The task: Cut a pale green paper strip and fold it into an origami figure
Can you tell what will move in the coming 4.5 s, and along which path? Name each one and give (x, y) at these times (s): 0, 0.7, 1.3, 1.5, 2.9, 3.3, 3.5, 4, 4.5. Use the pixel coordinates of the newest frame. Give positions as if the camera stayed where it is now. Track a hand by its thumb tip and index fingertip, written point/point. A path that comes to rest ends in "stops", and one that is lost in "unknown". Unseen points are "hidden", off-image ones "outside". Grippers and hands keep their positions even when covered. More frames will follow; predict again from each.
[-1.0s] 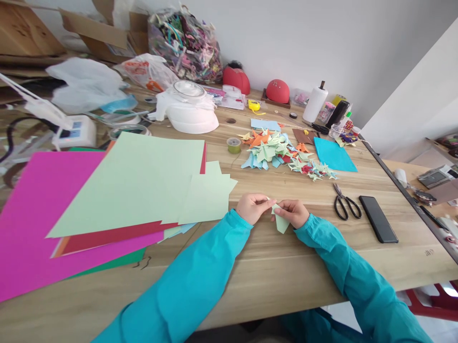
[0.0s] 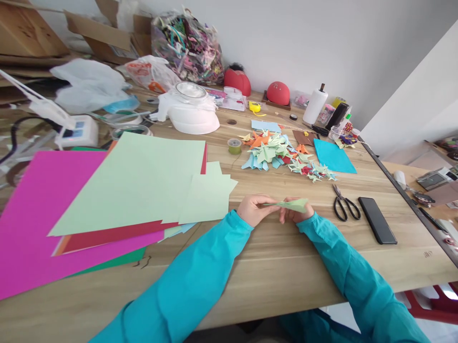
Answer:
right hand: (288, 199)/(283, 211) (280, 206)/(282, 207) stops

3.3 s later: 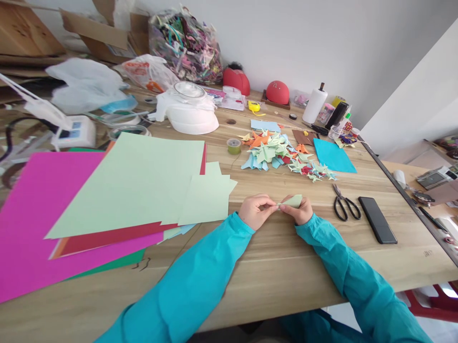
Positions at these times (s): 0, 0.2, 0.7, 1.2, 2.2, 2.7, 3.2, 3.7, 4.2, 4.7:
left hand: (279, 206)/(278, 209) (279, 207)/(278, 208) (279, 208)/(277, 211) (279, 207)/(277, 210) (278, 207)/(276, 212) (279, 209)/(277, 212) (278, 207)/(275, 207) (277, 201)/(272, 204) (274, 196)/(271, 189) (276, 203)/(275, 201)
right hand: (280, 208)/(281, 208) (279, 210)/(280, 209) (279, 210)/(280, 209) (280, 209)/(280, 209) (279, 207)/(279, 211) (290, 194)/(282, 207) (280, 205)/(281, 204) (282, 202)/(282, 200) (286, 198)/(282, 199) (284, 201)/(285, 182)

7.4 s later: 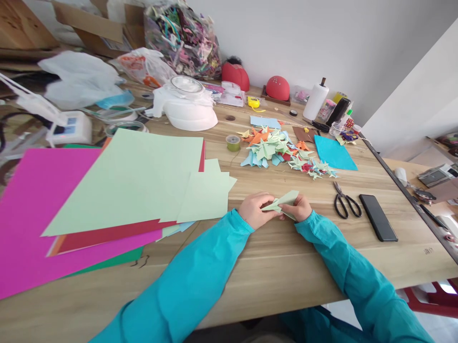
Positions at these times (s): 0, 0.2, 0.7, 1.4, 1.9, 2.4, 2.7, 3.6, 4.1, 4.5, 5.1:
folded pale green origami paper: (284, 201) (284, 200) (285, 199) (286, 202) (284, 206) (282, 204) (276, 206) (277, 216) (277, 213) stops
left hand: (280, 212)/(277, 207) (281, 209)/(275, 210) (280, 205)/(275, 207) (281, 205)/(277, 207) (280, 205)/(278, 208) (280, 206)/(277, 201) (277, 205)/(274, 186) (283, 211)/(276, 202) (285, 213)/(276, 209) (286, 212)/(273, 210) unknown
right hand: (278, 207)/(279, 206) (282, 203)/(279, 204) (282, 200)/(280, 202) (278, 205)/(280, 206) (278, 206)/(280, 204) (279, 203)/(281, 202) (276, 208)/(278, 203) (277, 204)/(282, 215) (279, 201)/(283, 213) (279, 202)/(280, 211) (284, 198)/(284, 211)

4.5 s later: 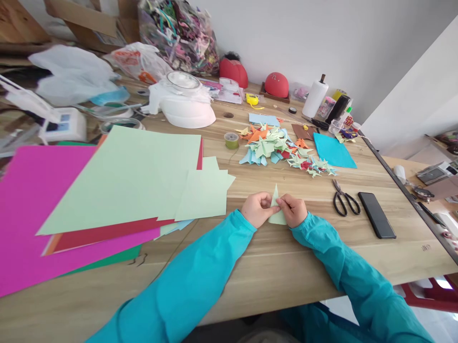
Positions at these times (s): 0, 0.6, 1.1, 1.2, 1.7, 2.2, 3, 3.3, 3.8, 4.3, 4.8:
folded pale green origami paper: (276, 210) (278, 208) (271, 193) (271, 193) (272, 198) (272, 199) (274, 199) (274, 199) (277, 196) stops

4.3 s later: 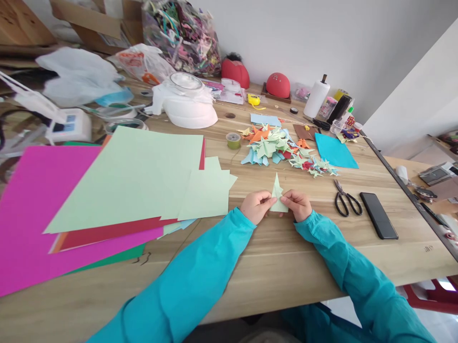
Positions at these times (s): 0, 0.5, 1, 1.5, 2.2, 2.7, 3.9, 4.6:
left hand: (279, 199)/(270, 208) (279, 198)/(269, 211) (281, 201)/(272, 209) (280, 200)/(273, 210) (279, 197)/(278, 196) (278, 195)/(277, 193) (279, 203)/(277, 201) (279, 199)/(267, 210)
right hand: (281, 199)/(282, 203) (282, 197)/(283, 202) (285, 195)/(285, 200) (285, 195)/(285, 200) (276, 207)/(277, 206) (276, 204)/(275, 207) (274, 207)/(273, 210) (279, 200)/(280, 204)

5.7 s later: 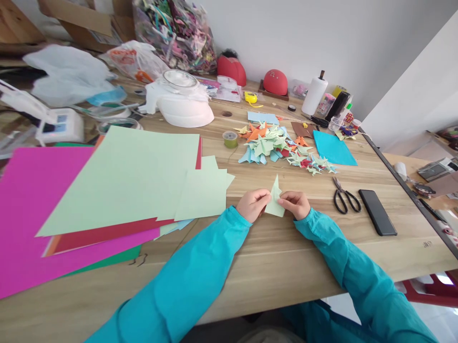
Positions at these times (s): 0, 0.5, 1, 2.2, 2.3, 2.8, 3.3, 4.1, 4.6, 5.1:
folded pale green origami paper: (276, 199) (278, 208) (281, 204) (278, 192) (277, 194) (278, 197) (282, 198) stops
left hand: (272, 196)/(267, 207) (276, 204)/(268, 214) (274, 203)/(269, 214) (272, 195)/(270, 185) (273, 198)/(271, 188) (274, 204)/(271, 201) (276, 204)/(275, 200) stops
right hand: (277, 200)/(279, 205) (276, 200)/(281, 201) (282, 192)/(285, 195) (279, 196)/(281, 185) (278, 199)/(280, 185) (276, 207)/(280, 191) (274, 205)/(275, 202) (278, 200)/(278, 196) stops

